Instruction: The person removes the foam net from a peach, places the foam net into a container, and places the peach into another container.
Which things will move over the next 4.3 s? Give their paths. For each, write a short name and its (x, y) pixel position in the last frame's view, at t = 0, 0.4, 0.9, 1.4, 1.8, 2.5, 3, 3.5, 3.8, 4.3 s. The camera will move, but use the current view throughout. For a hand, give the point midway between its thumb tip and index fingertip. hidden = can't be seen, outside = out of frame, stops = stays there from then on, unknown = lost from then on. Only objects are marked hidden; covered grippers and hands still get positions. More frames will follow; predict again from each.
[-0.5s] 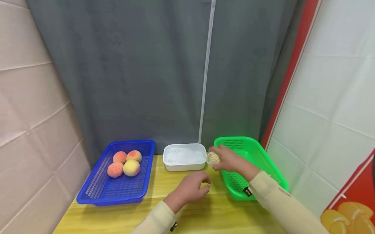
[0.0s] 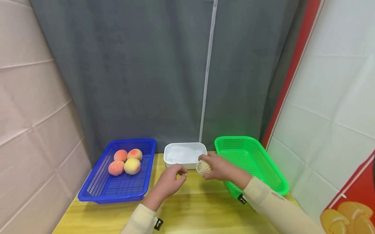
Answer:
yellow peach with red blush: (206, 167) (198, 173) (193, 176) (190, 187) (188, 191) stops
white foam net: (205, 167) (197, 173) (192, 176) (189, 187) (187, 191) stops
left hand: (187, 177) (180, 175) (179, 174) (178, 180) (178, 182) (179, 182) (178, 180) (177, 186) stops
right hand: (202, 170) (194, 177) (189, 179) (186, 191) (184, 195) (184, 194) (192, 183) (191, 189) (189, 191) (189, 190)

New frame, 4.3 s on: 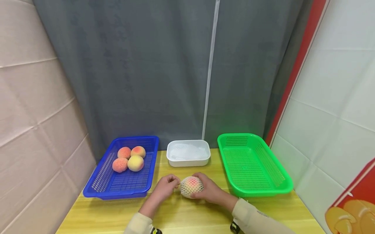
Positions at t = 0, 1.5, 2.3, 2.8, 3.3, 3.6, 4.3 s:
yellow peach with red blush: (192, 187) (193, 175) (190, 175) (189, 176) (189, 175) (188, 175) (185, 174)
white foam net: (192, 187) (191, 175) (189, 175) stops
left hand: (178, 183) (182, 176) (185, 178) (185, 178) (185, 178) (184, 177) (181, 176)
right hand: (191, 187) (189, 177) (187, 179) (186, 180) (186, 179) (185, 178) (187, 176)

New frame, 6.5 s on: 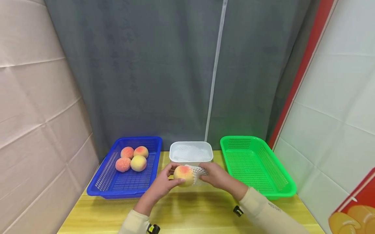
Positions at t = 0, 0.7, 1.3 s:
white foam net: (198, 174) (197, 154) hidden
right hand: (199, 177) (203, 157) unknown

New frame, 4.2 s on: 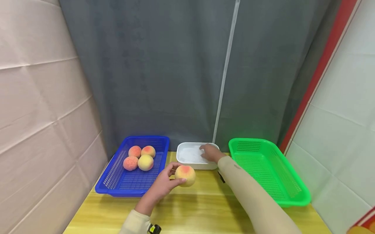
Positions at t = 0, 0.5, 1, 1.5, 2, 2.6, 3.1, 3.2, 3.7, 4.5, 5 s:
yellow peach with red blush: (185, 175) (188, 176) (187, 176) (187, 176) (182, 176) (159, 169) (147, 164) (144, 163) (135, 161) (132, 164) (129, 170)
left hand: (184, 174) (187, 175) (186, 175) (186, 175) (181, 175) (157, 168) (144, 162) (142, 162) (134, 159) (130, 164) (128, 169)
right hand: (201, 153) (203, 149) (205, 151) (209, 166) (211, 177) (212, 180) (213, 182) stops

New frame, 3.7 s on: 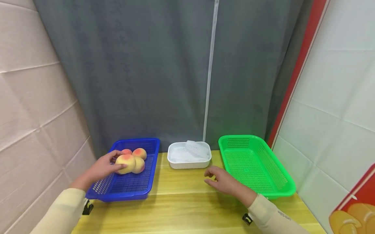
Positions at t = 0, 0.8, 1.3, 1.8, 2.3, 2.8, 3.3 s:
yellow peach with red blush: (125, 164) (122, 167) (120, 173) (120, 176) (118, 178) stops
left hand: (124, 162) (120, 167) (118, 173) (118, 178) (114, 180) (114, 179) (121, 166)

